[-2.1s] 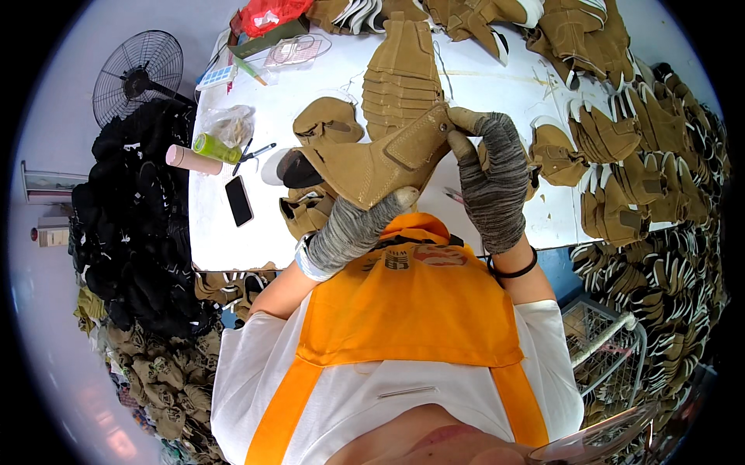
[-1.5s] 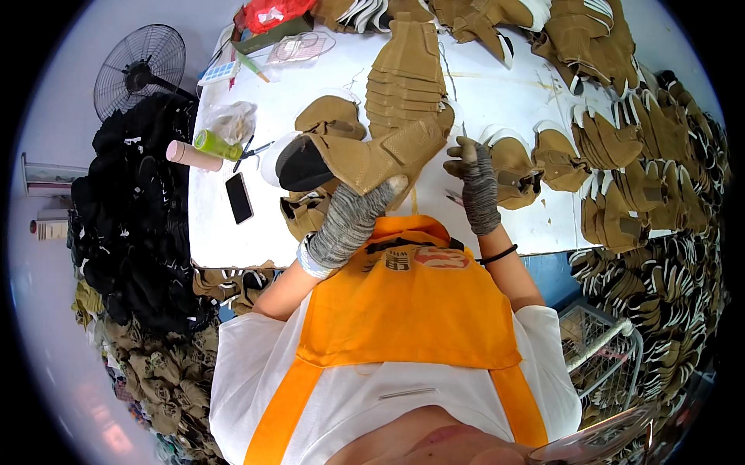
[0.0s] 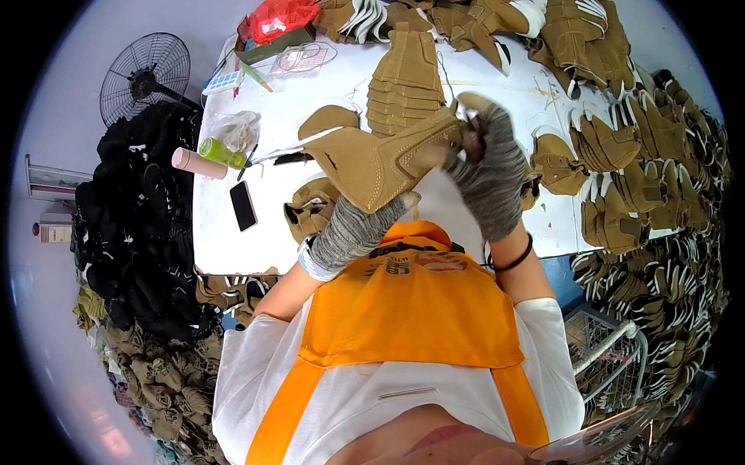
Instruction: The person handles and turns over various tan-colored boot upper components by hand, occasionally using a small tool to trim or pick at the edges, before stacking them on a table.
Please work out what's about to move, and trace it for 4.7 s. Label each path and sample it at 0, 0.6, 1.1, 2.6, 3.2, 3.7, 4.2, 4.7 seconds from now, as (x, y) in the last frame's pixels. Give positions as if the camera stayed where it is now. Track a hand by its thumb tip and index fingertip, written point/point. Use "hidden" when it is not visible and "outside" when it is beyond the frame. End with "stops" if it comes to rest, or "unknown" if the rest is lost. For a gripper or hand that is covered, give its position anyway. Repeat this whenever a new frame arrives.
tan boot upper with strap and white toe edge: (375, 160) (358, 153) (356, 140) (331, 153) (320, 212) (334, 218) (325, 225) (337, 219)
pink thread snips: (468, 130) (447, 205) hidden (455, 205) stops
left hand: (410, 196)/(395, 160) (388, 189)/(371, 156) (386, 218)/(374, 161) (305, 179)/(302, 150) (296, 225)/(286, 212) (297, 209)/(297, 203) (302, 197)/(313, 190) (310, 191)/(321, 188)
right hand: (468, 127)/(484, 103) (453, 208)/(452, 199) (465, 141)/(435, 138) (375, 154)/(369, 125) (353, 218)/(339, 187) (362, 210)/(368, 212) (321, 196)/(320, 196) (341, 202)/(327, 194)

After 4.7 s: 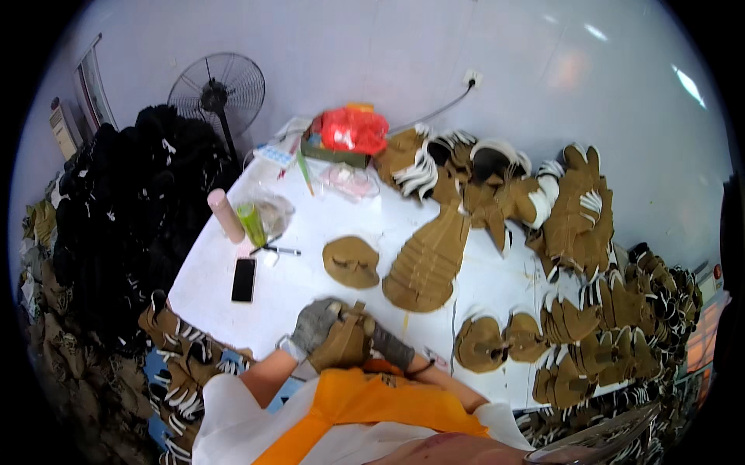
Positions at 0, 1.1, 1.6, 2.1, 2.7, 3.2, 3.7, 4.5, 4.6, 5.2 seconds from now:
tan boot upper with strap and white toe edge: (352, 262) (352, 262) (352, 262) (352, 262) (352, 262) (352, 262) (346, 255) (345, 252) (341, 258) (396, 208)
left hand: (335, 309)/(341, 309) (333, 297)/(340, 305) (343, 317)/(329, 297) (345, 320)/(329, 298) (345, 321)/(330, 298) (345, 325)/(330, 299) (349, 330)/(334, 300) (319, 294)/(327, 293) (313, 283)/(318, 282) (306, 244)/(319, 242)
right hand: (356, 328)/(342, 316) (356, 354)/(357, 330) (349, 357)/(362, 324) (352, 363)/(365, 335) (353, 364)/(366, 333) (375, 352)/(371, 339) (355, 267)/(354, 251) (351, 264)/(353, 258) (353, 258)/(356, 253) (415, 216)/(422, 212)

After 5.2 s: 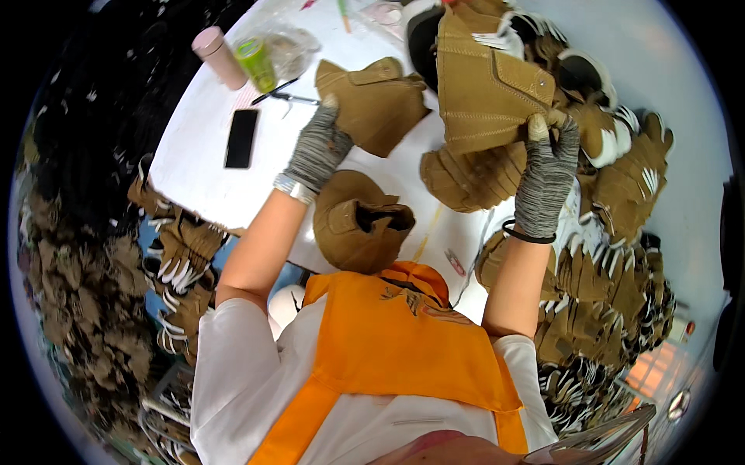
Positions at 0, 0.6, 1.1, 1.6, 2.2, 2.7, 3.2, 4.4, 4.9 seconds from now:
pink thread snips: (455, 263) (455, 263) (455, 263) (455, 263) (455, 263) (449, 258) (498, 246) (613, 321) (608, 314)
tan boot upper with strap and white toe edge: (489, 87) (554, 136) (580, 234) (575, 311) (579, 303) (579, 274) (574, 248) (590, 284) (586, 285)
tan boot upper: (372, 105) (407, 145) stops
left hand: (333, 100)/(353, 97) (353, 103)/(351, 86) (576, 245)/(564, 182) (550, 352)/(565, 277) (568, 343)/(582, 280) (568, 317)/(576, 254) (563, 287)/(567, 233) (579, 322)/(586, 284) (577, 323)/(583, 279)
right hand: (528, 120)/(536, 117) (573, 189)/(592, 188) (610, 271)/(634, 262) (607, 334)/(624, 344) (612, 334)/(611, 320) (447, 265)/(458, 257) (496, 246)/(487, 241) (598, 317)/(614, 307) (595, 312)/(605, 306)

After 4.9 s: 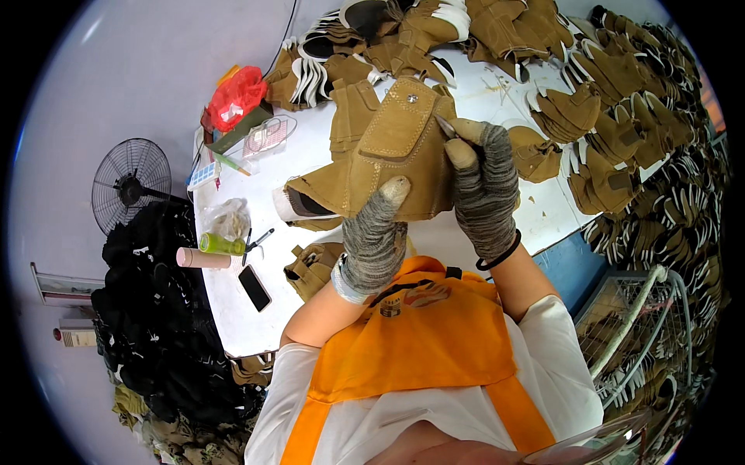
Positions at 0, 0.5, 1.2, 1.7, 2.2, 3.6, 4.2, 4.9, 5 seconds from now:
pink thread snips: (451, 131) (464, 139) (436, 231) hidden hidden hidden (449, 239) stops
tan boot upper with strap and white toe edge: (382, 157) (389, 155) (343, 145) (397, 169) (381, 168) (373, 190) (367, 191) (340, 187) (339, 187)
left hand: (396, 189)/(396, 151) (403, 190)/(400, 147) (256, 182)/(293, 140) (367, 219)/(370, 176) (332, 213)/(333, 164) (350, 219)/(336, 185) (330, 213)/(328, 178) (308, 206)/(320, 172) (308, 207)/(318, 173)
right hand: (446, 148)/(455, 129) (455, 151)/(463, 131) (437, 229)/(439, 216) (459, 148)/(422, 150) (458, 161)/(449, 152) (434, 149)/(434, 138) (439, 154)/(422, 145) (407, 177)/(412, 140) (407, 184)/(410, 155)

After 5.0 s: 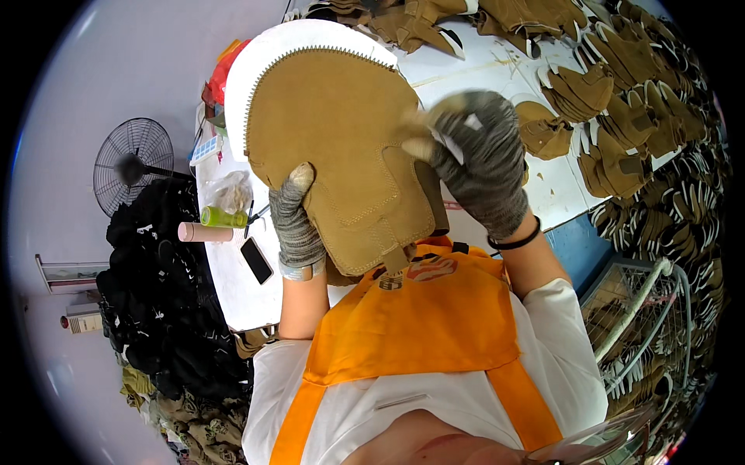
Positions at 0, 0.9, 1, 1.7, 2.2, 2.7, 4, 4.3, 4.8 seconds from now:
tan boot upper with strap and white toe edge: (338, 151) (328, 152) (329, 153) (341, 158) (324, 156) (340, 143) (335, 159) (334, 155) (361, 129)
left hand: (303, 171)/(316, 138) (289, 182)/(302, 142) unknown
right hand: (409, 148)/(413, 118) (420, 157)/(425, 142) (415, 162)/(419, 150) (413, 143)/(410, 128) (405, 163)/(408, 141) (449, 119)/(452, 111) (430, 171)/(406, 151) (430, 158)/(407, 141) (442, 122)/(414, 112)

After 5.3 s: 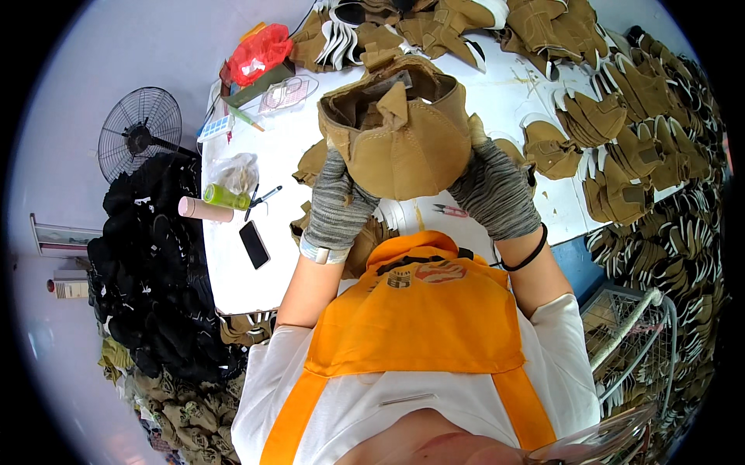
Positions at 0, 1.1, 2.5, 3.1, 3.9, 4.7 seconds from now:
tan boot upper with strap and white toe edge: (396, 128) (408, 128) (327, 241) (305, 247) (340, 233) (326, 236)
left hand: (334, 146)/(360, 126) (348, 150)/(373, 124) (288, 244)/(289, 234) (287, 233)/(286, 222) (304, 226)/(306, 219) (297, 228)/(304, 219)
right hand: (476, 119)/(442, 120) (447, 149)/(435, 137) (364, 232)/(360, 234) (297, 232)/(295, 214) (334, 185)/(340, 172) (321, 162)/(317, 155)

